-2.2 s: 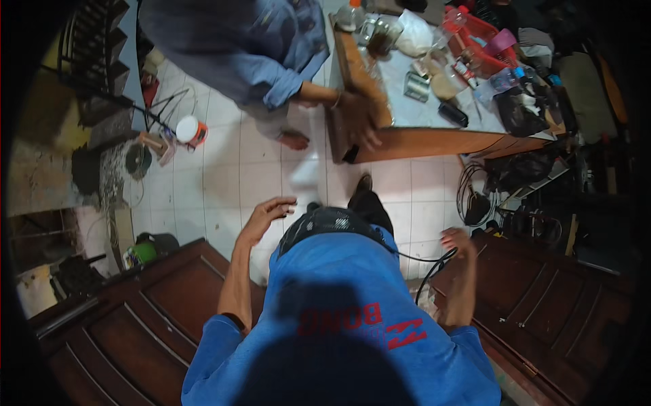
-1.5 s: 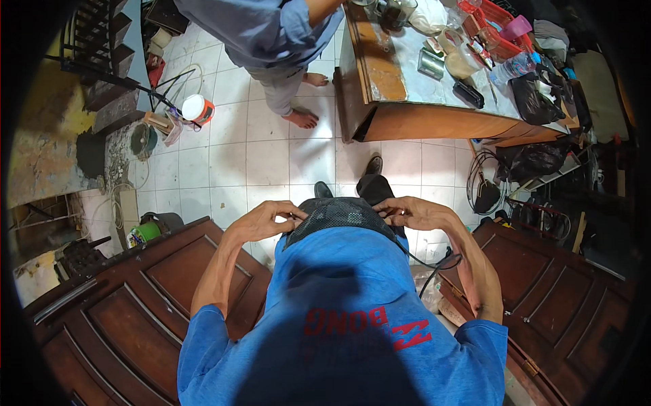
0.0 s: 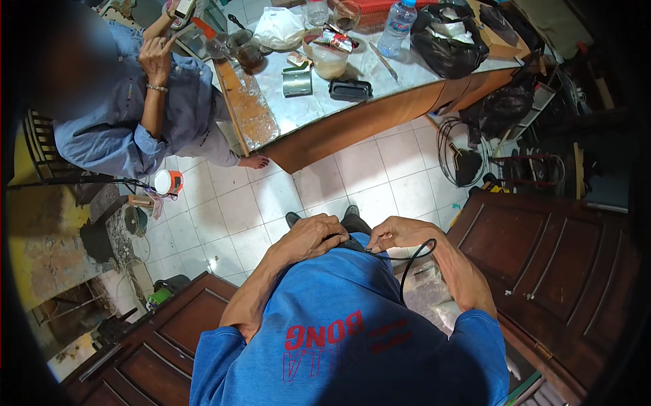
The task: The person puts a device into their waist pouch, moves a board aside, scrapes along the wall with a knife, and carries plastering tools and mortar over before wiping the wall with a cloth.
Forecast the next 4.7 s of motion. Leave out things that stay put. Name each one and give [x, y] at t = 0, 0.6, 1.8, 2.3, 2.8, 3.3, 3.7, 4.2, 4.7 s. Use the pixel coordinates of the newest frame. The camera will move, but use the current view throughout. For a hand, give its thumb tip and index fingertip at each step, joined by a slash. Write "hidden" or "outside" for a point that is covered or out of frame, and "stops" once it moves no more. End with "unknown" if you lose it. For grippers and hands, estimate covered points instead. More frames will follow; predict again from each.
black handheld device: [350, 90] [350, 90] [396, 203] [381, 223] [375, 230] [379, 237] [372, 242] [307, 267] [232, 297]
left hand: [343, 241]/[344, 237] [260, 260]/[233, 231] [335, 232]/[345, 222] [351, 245]/[352, 236] [354, 258]/[356, 251] [349, 247]/[345, 242] [345, 248]/[340, 246] [297, 261]/[297, 258] [241, 286]/[243, 281]
right hand: [377, 252]/[371, 252] [376, 112]/[371, 90] [405, 195]/[396, 199] [392, 218]/[377, 216] [391, 236]/[373, 228] [397, 244]/[397, 239] [395, 246]/[398, 231] [337, 269]/[344, 249] [261, 296]/[263, 281]

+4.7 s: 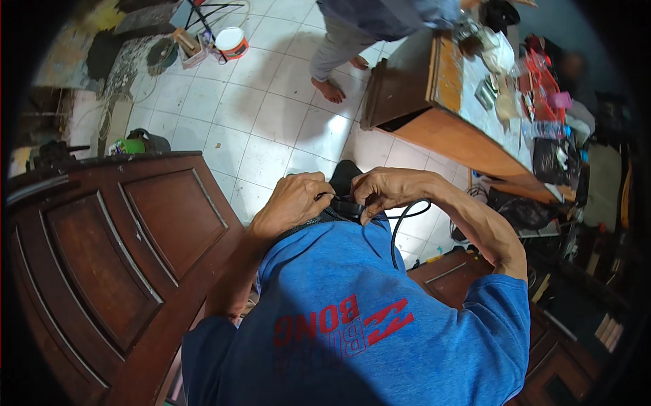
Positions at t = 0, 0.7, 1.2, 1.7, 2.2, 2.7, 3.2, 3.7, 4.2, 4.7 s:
black handheld device: [347, 207] [293, 128] [281, 87] [238, 80] [188, 69] [178, 48] hidden hidden hidden hidden
left hand: [331, 198]/[330, 194] [278, 141]/[279, 138] [254, 104]/[261, 105] [187, 97]/[197, 100] [147, 93]/[153, 89] [154, 49]/[158, 46] [158, 37]/[162, 34] [155, 44]/[161, 43] [153, 37]/[160, 37] [159, 30]/[163, 28]
right hand: [364, 224]/[374, 210] [311, 134]/[311, 126] [301, 78]/[283, 71] [248, 78]/[239, 69] [196, 54]/[195, 62] [188, 35]/[184, 44] [182, 24]/[184, 38] [184, 26]/[187, 35] [172, 29]/[175, 39] [176, 38]/[174, 48]

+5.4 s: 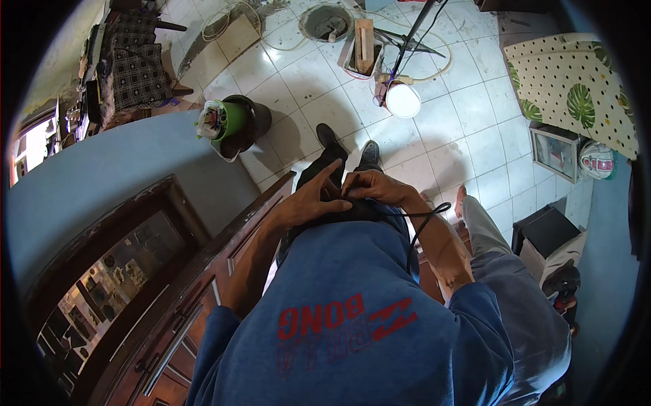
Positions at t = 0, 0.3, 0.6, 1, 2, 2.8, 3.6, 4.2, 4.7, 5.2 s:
left hand: [350, 209]/[337, 163] [338, 196]/[337, 195] [334, 189]/[335, 186] [314, 184]/[316, 182] [265, 137]/[270, 134] [208, 62]/[215, 73] [156, 111]/[164, 111] [176, 127]/[181, 124] [141, 44]/[150, 41] [134, 32]/[148, 24]
right hand: [349, 196]/[343, 195] [349, 192]/[342, 189] [349, 185]/[344, 182] [339, 186]/[335, 185] [300, 139]/[292, 136] [279, 43]/[286, 50] [211, 31]/[217, 29] [184, 22]/[193, 26] [148, 12]/[152, 17] [152, 7]/[159, 9]

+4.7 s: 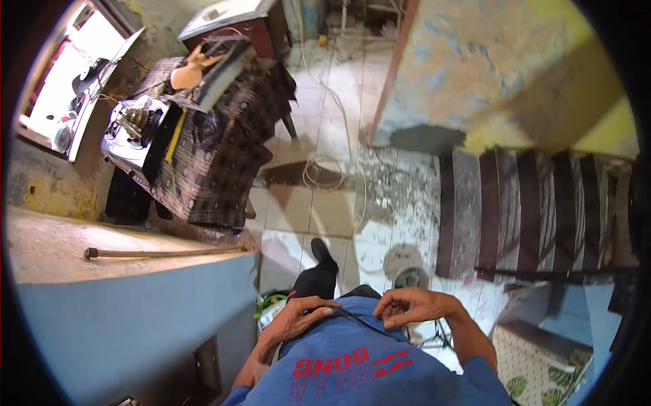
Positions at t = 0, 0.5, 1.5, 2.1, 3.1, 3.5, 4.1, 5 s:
left hand: [333, 313]/[338, 307] [317, 236]/[327, 221] [345, 77]/[347, 84] [281, 49]/[282, 52] [251, 39]/[255, 44] [271, 22]/[276, 28] [269, 18]/[276, 27] [264, 24]/[270, 32]
right hand: [388, 326]/[377, 317] [365, 241]/[362, 238] [367, 90]/[372, 93] [326, 31]/[327, 37] [295, 8]/[298, 11] [290, 3]/[293, 7] [282, 0]/[285, 7] [279, 2]/[283, 9]

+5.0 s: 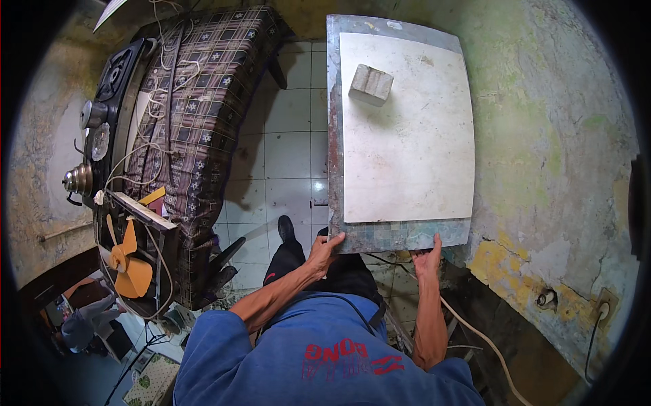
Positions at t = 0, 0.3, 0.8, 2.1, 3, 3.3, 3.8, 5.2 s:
wooden desk with white board top: [401, 132] [395, 130] [364, 120] [344, 112] [351, 109] [350, 110] [341, 117] [308, 135]
left hand: [343, 235]/[335, 238] [325, 228]/[321, 232] [270, 191]/[278, 195] [239, 129]/[241, 135] [259, 96]/[262, 109] [266, 97]/[269, 113] [255, 109]/[260, 125] [262, 231]/[278, 226]
right hand: [438, 234]/[428, 233] [427, 234]/[415, 231] [379, 228]/[367, 223] [397, 248]/[396, 247] [431, 161]/[422, 162] [426, 157]/[414, 158] [422, 161]/[408, 161] [371, 236]/[365, 239]

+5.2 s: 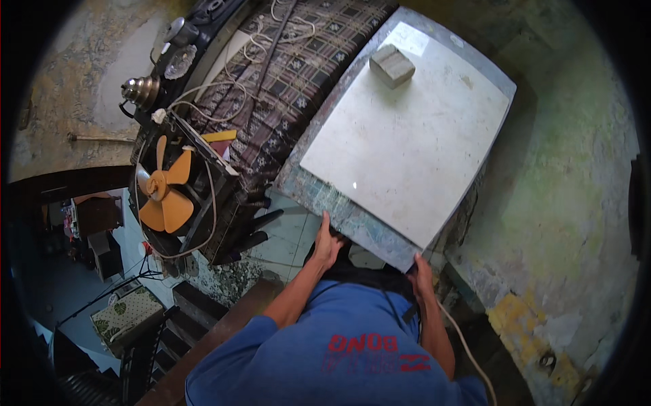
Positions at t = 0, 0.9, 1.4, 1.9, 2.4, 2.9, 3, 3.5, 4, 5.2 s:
wooden desk with white board top: [405, 139] [411, 137] [416, 149] stops
long cream power cable: [455, 327] [455, 327] [455, 327] [455, 327] [455, 327] [439, 283] [430, 294] [378, 358] [353, 405] [415, 339]
left hand: [323, 212]/[335, 213] [307, 191]/[316, 192] [305, 186]/[311, 191] [368, 224]/[366, 229] [351, 257]/[345, 243] [358, 273]/[356, 258] [360, 277]/[359, 261] [376, 286]/[377, 275] [374, 292]/[379, 286] [317, 271]/[316, 265]
right hand: [419, 254]/[411, 255] [399, 247]/[393, 260] [373, 294]/[373, 294] [384, 302]/[391, 303] [414, 276]/[422, 287] [427, 270]/[429, 267] [423, 279]/[421, 278] [379, 351]/[377, 349] [357, 396]/[355, 396] [423, 323]/[422, 313]

